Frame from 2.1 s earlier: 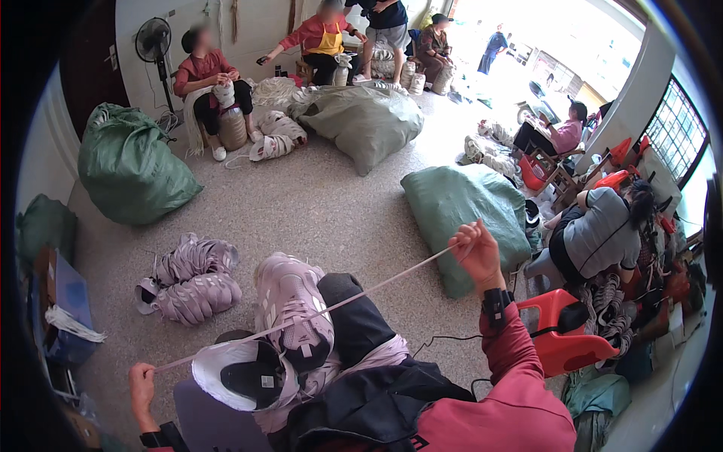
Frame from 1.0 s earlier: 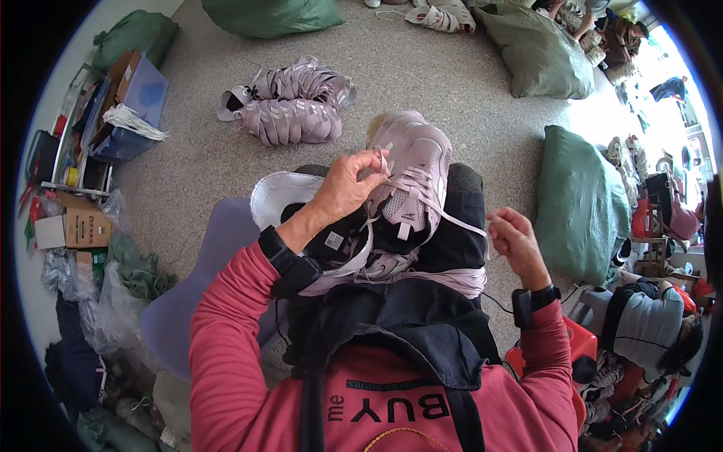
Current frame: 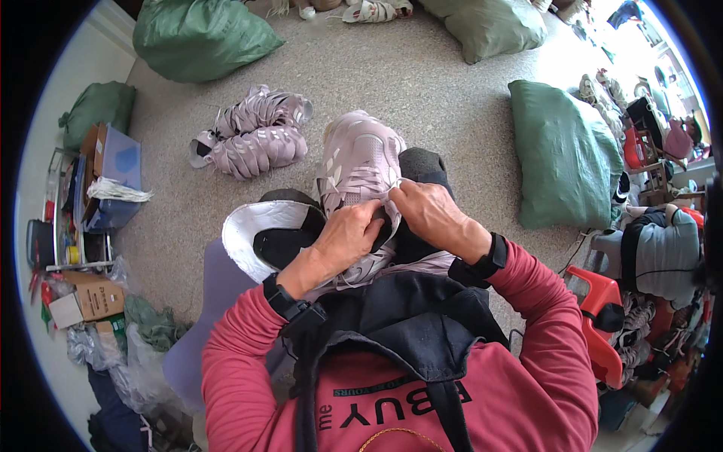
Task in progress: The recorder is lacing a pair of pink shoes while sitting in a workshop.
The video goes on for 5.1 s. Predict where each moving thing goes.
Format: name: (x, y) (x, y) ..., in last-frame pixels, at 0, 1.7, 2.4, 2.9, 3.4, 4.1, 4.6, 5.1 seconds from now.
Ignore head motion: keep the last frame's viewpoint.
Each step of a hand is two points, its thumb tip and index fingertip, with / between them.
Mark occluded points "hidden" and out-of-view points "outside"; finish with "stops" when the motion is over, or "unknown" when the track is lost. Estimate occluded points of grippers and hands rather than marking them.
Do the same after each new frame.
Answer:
pink shoelace: (371, 188) (370, 209) (351, 227) (369, 192) stops
left hand: (379, 219)/(382, 206) (272, 226)/(284, 236) (188, 325)/(193, 334) (369, 229)/(361, 221) (375, 214)/(373, 209) (361, 221)/(375, 200) (373, 223)/(376, 208) (377, 214)/(375, 208)
right hand: (401, 209)/(400, 202) (412, 209)/(406, 188) (386, 211)/(378, 183) (392, 201)/(389, 183) (401, 195)/(383, 176) (398, 201)/(383, 185) (391, 202)/(388, 186) (389, 209)/(391, 187)

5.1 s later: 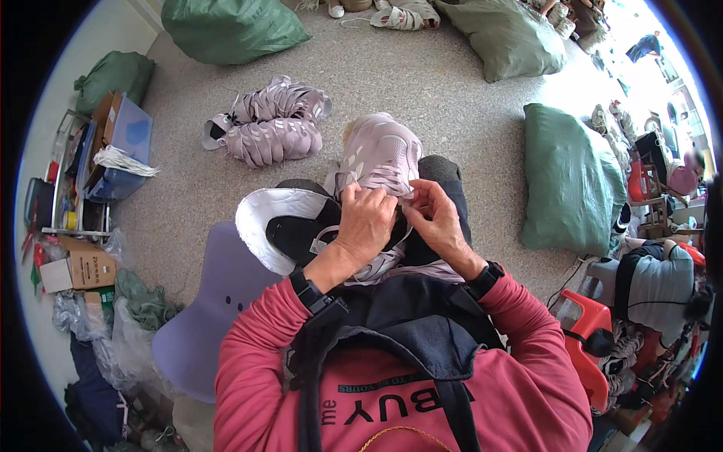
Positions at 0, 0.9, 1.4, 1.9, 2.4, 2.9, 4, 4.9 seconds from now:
left hand: (393, 209)/(391, 204) (395, 212)/(392, 205) (393, 207)/(394, 200) (393, 204)/(393, 200) (379, 214)/(378, 210) (362, 226)/(364, 220) (387, 211)/(388, 201) (400, 206)/(400, 197)
right hand: (405, 206)/(409, 185) (417, 197)/(417, 209) (419, 199)/(423, 203) (423, 188)/(419, 195) (401, 217)/(414, 201) (413, 202)/(409, 195) (402, 196)/(406, 210) (416, 182)/(415, 175)

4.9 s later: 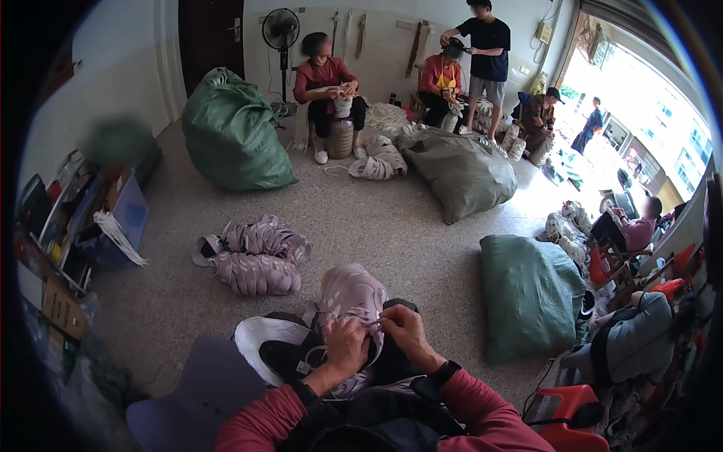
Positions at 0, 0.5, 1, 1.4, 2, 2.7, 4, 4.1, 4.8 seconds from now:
left hand: (368, 339)/(368, 332) (366, 336)/(365, 333) (344, 344)/(357, 328) (358, 344)/(359, 333) (331, 337)/(323, 326) (334, 335)/(334, 323) stops
right hand: (381, 320)/(380, 314) (375, 329)/(374, 322) (373, 326)/(373, 322) (376, 332)/(376, 324) (388, 328)/(380, 315) (345, 337)/(348, 332) (344, 334)/(347, 333) stops

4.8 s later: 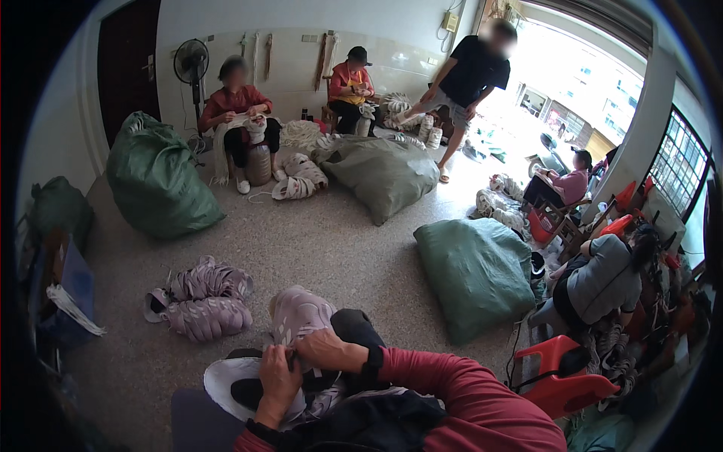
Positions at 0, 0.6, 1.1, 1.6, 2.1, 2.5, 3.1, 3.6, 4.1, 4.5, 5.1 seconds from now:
pink shoelace: (305, 332) (307, 331) (306, 332) (306, 336) (328, 348) (317, 347) (313, 342) (315, 342) (322, 337) (316, 344) (314, 342)
left hand: (292, 355)/(287, 349) (295, 359)/(292, 356) (292, 357)/(290, 354) (296, 357)/(292, 355) (299, 358)/(291, 354) (293, 345)/(289, 345) (295, 347)/(289, 341) (295, 343)/(294, 343) (291, 334)/(283, 319) (294, 347)/(289, 348) (298, 346)/(296, 345)
right hand: (303, 350)/(306, 350) (306, 353)/(310, 350) (305, 353)/(308, 350) (306, 339)/(303, 353) (407, 346)/(415, 353) (349, 340)/(346, 328) (337, 343)/(335, 332) (347, 344)/(342, 333) (351, 343)/(349, 333) (340, 345)/(338, 336) (337, 343)/(335, 334)

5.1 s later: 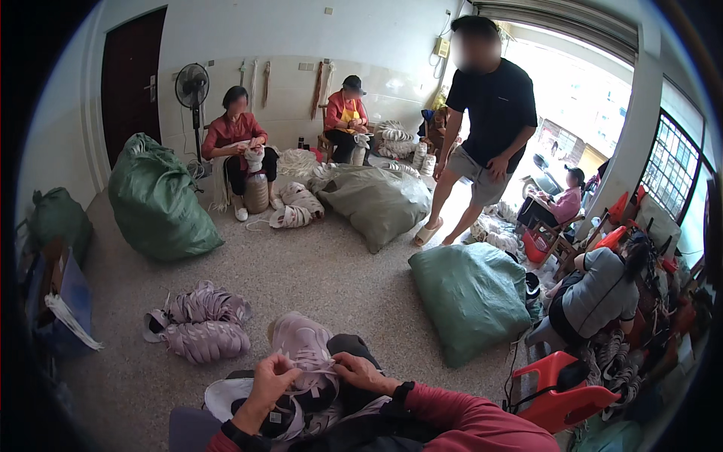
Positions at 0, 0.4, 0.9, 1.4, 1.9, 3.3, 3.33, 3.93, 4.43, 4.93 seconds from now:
left hand: (297, 368)/(295, 367) (287, 359)/(290, 360) (282, 360)/(279, 359) (289, 370)/(288, 367) (291, 363)/(286, 360) (286, 377)/(282, 373) (289, 381)/(283, 375) (314, 390)/(311, 384) (310, 384)/(310, 379) (303, 376)/(303, 369)
right hand: (334, 366)/(333, 358) (336, 367)/(334, 359) (353, 363)/(343, 356) (392, 362)/(384, 357) (354, 360)/(349, 353) (356, 374)/(347, 371) (357, 373)/(349, 371) (356, 370)/(355, 372) (342, 386)/(342, 386) (341, 402)/(343, 404)

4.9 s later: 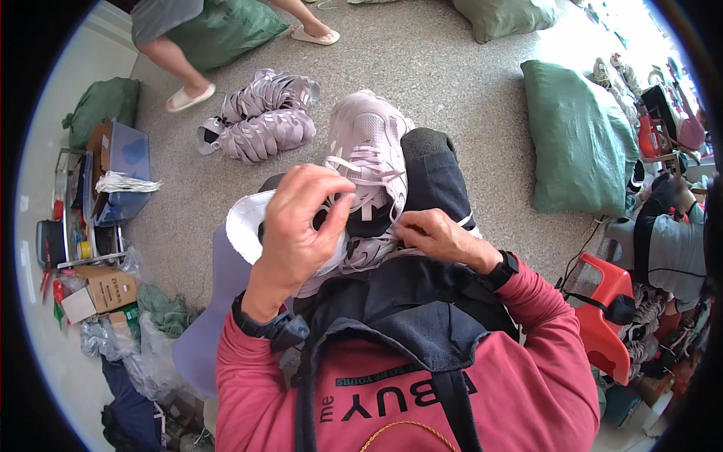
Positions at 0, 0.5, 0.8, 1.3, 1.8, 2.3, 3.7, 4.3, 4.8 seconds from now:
pink shoelace: (371, 179) (376, 189) (378, 227) (381, 209) (370, 185) (357, 179) (374, 180) (370, 174) (364, 169)
left hand: (347, 200)/(346, 190) (363, 202)/(363, 194) (378, 194)/(376, 180) (357, 196)/(360, 187) (264, 199)/(270, 192) (219, 173)/(217, 176) (338, 191)/(339, 191) (384, 205)/(387, 192) (387, 186)/(393, 183)
right hand: (401, 233)/(404, 234) (449, 221)/(445, 235) (404, 286)/(406, 284) (437, 259)/(440, 265) (544, 195)/(529, 229) (510, 145)/(498, 135) (411, 196)/(406, 189) (404, 199)/(400, 188) (403, 201)/(400, 193)

